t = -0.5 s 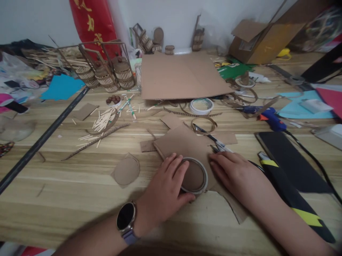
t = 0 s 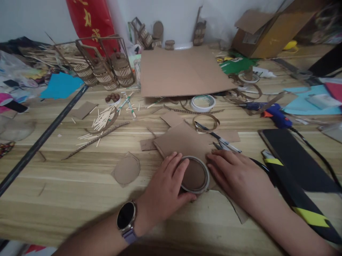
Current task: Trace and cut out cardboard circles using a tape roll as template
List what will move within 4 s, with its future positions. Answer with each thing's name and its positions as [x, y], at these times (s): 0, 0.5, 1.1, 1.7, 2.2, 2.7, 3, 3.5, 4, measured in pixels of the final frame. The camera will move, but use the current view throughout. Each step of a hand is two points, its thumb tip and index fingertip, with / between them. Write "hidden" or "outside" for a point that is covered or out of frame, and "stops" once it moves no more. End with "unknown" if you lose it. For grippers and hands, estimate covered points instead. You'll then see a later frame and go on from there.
left hand: [195, 197]/[189, 161] [190, 204]/[187, 164] [191, 206]/[187, 164] [197, 214]/[189, 169] [196, 206]/[190, 171] [196, 207]/[189, 167] [196, 206]/[189, 167] [196, 205]/[190, 167] [201, 211]/[188, 167]
right hand: [212, 161]/[208, 157] [210, 162]/[208, 159] [207, 167]/[202, 163] [204, 170]/[199, 168] [204, 171]/[199, 168] [204, 170]/[199, 168] [205, 170]/[198, 168] [201, 188]/[195, 163] [201, 189]/[194, 164]

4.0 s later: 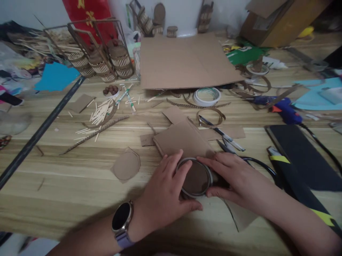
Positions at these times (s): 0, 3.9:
clear pen with black tip: [221, 134] [253, 168]
left hand: [203, 208]/[190, 163] [198, 198]/[187, 161]
right hand: [203, 186]/[196, 161] [232, 163]/[218, 164]

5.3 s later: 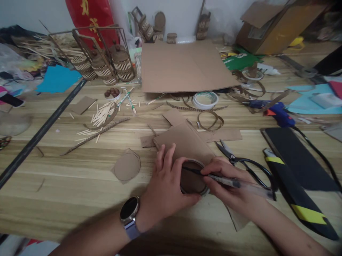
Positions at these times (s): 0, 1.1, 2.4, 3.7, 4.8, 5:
clear pen with black tip: [230, 182] [240, 169] [226, 181] [230, 182] [228, 176] [225, 176]
right hand: [207, 174]/[203, 176] [211, 167]/[213, 169] [200, 177]/[196, 178] [204, 180]/[202, 186] [202, 176]/[203, 185] [203, 175]/[206, 187]

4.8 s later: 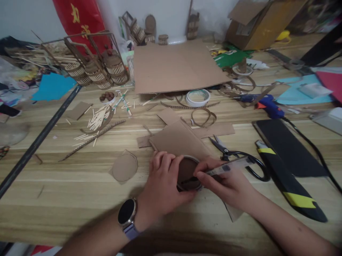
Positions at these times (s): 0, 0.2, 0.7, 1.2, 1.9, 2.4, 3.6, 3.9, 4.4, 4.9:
clear pen with black tip: [220, 169] [217, 169] [216, 165] [205, 151] [196, 151] [198, 138] [236, 187] [249, 195] [205, 153] [193, 144]
right hand: [196, 170]/[197, 179] [197, 170]/[201, 181] [195, 167]/[200, 179] [190, 161]/[202, 171] [185, 162]/[197, 172] [185, 148]/[199, 157] [202, 168]/[196, 171] [208, 173]/[209, 179] [188, 163]/[203, 173] [185, 154]/[196, 159]

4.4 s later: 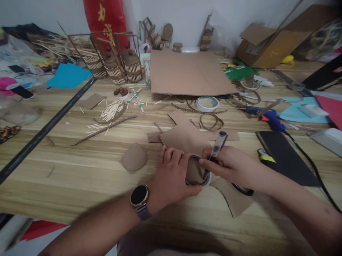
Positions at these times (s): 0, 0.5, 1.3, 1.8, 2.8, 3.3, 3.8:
thin white tape roll: [198, 171] [198, 171] [198, 172] [197, 172] [198, 171] [197, 171] [220, 139]
clear pen with black tip: [215, 151] [202, 144] [218, 156] [234, 156] [224, 157] [212, 164] [243, 144]
left hand: [200, 188]/[191, 158] [201, 188]/[191, 157] [200, 187]/[191, 158] [200, 187]/[191, 158] [200, 187]/[191, 157] [206, 185]/[194, 158] [172, 149]/[173, 142]
right hand: [199, 159]/[211, 170] [193, 152]/[203, 159] [200, 156]/[206, 164] [209, 159]/[218, 173] [203, 154]/[200, 161] [207, 162]/[203, 163] [230, 138]/[235, 136]

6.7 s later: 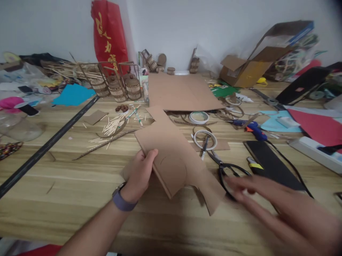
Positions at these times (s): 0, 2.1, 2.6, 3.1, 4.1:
irregular brown cardboard piece: [174, 155] [167, 139] [162, 141] [158, 143] [162, 145]
black-handled scissors: [224, 169] [205, 164] [205, 164] [196, 170] [203, 170]
left hand: [157, 148]/[156, 153] [166, 154]/[172, 164] unknown

